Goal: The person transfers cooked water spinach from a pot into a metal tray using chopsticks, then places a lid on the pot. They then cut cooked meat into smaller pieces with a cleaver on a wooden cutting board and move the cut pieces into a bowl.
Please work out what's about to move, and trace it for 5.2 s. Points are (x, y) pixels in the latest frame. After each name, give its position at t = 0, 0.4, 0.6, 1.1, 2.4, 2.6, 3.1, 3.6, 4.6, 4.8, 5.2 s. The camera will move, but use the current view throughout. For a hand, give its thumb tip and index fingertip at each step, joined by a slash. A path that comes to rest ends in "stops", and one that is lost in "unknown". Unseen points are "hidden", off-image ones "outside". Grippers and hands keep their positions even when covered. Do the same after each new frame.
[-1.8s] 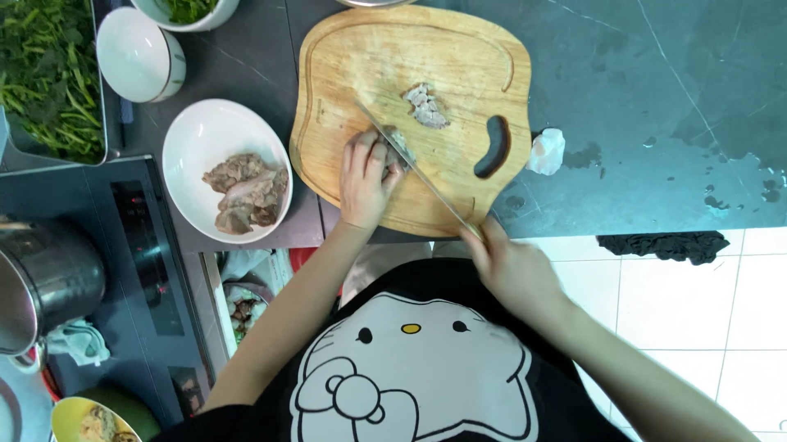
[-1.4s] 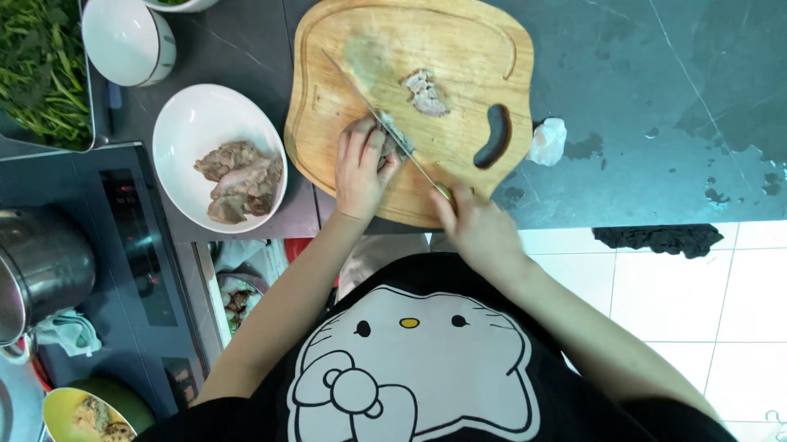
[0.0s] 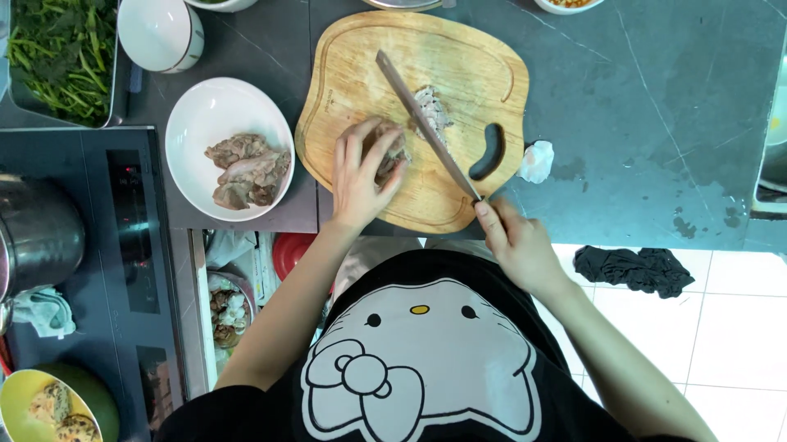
long kitchen knife: (441, 149) (435, 168) (430, 170) (434, 188) (440, 190) (403, 142) (405, 142) (450, 152) (451, 160) (446, 164) (439, 169)
left hand: (402, 163)/(393, 131) (382, 155)/(368, 139) (395, 166)/(377, 139) (406, 163)/(391, 132) (406, 161)/(388, 136) (405, 158)/(385, 134) (402, 156)/(381, 133) (404, 158)/(381, 131) (380, 135)/(375, 96) (377, 146)/(377, 122) (382, 164)/(371, 145)
right hand: (482, 208)/(488, 223) (476, 225)/(486, 233) (473, 230)/(484, 235) (471, 249)/(487, 249) (466, 241)/(489, 241) (433, 194)/(453, 191) (437, 193)/(460, 187) (484, 203)/(495, 226) (486, 223)/(496, 240) (485, 224)/(496, 238) (481, 229)/(497, 242)

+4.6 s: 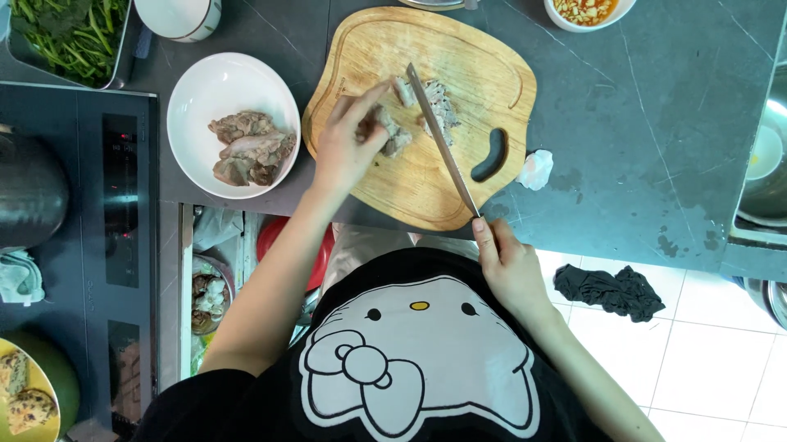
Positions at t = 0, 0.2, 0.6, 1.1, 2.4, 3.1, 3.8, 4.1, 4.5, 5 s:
long kitchen knife: (450, 162) (445, 165) (437, 169) (434, 182) (397, 133) (433, 177) (430, 146) (429, 182) (386, 144) (388, 141)
left hand: (383, 129)/(384, 90) (380, 139)/(383, 115) (382, 157)/(375, 137) (395, 156)/(377, 125) (387, 157)/(378, 141) (387, 161)/(376, 141) stops
right hand: (478, 225)/(484, 244) (477, 226)/(484, 242) (472, 231)/(485, 245) (470, 239)/(487, 241) (432, 187)/(451, 186) (473, 241)/(471, 227) (470, 203)/(477, 206) (472, 236)/(495, 232) (421, 192)/(449, 191) (423, 192)/(445, 179)

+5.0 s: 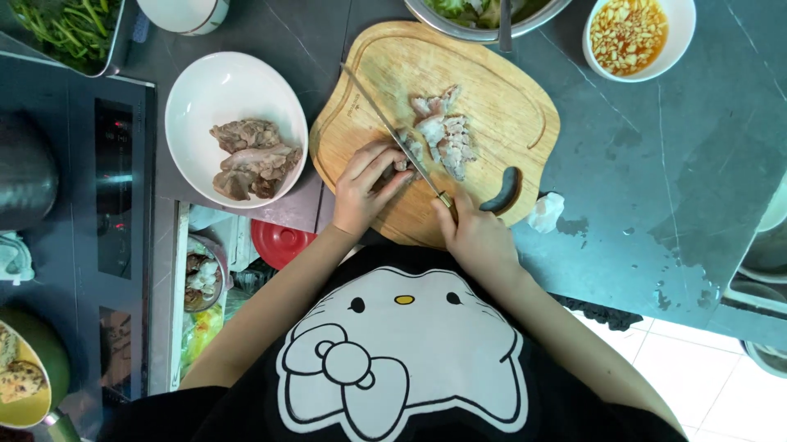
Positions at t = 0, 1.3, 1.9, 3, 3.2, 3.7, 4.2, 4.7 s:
long kitchen knife: (407, 150) (447, 205) (418, 174) (430, 181) (450, 187) (455, 181) (480, 197) (476, 180)
left hand: (409, 174)/(400, 154) (411, 176)/(396, 153) (410, 177)/(394, 151) (411, 176)/(394, 154) (413, 173)/(396, 153) (410, 175)/(398, 153) (404, 172)/(394, 150) (383, 127)/(357, 90)
right hand: (438, 207)/(460, 195) (486, 261)/(506, 258) (456, 233)/(477, 222) (460, 234)/(472, 218) (481, 236)/(497, 228) (491, 236)/(500, 238) (520, 253)/(529, 261) (511, 240)/(516, 252)

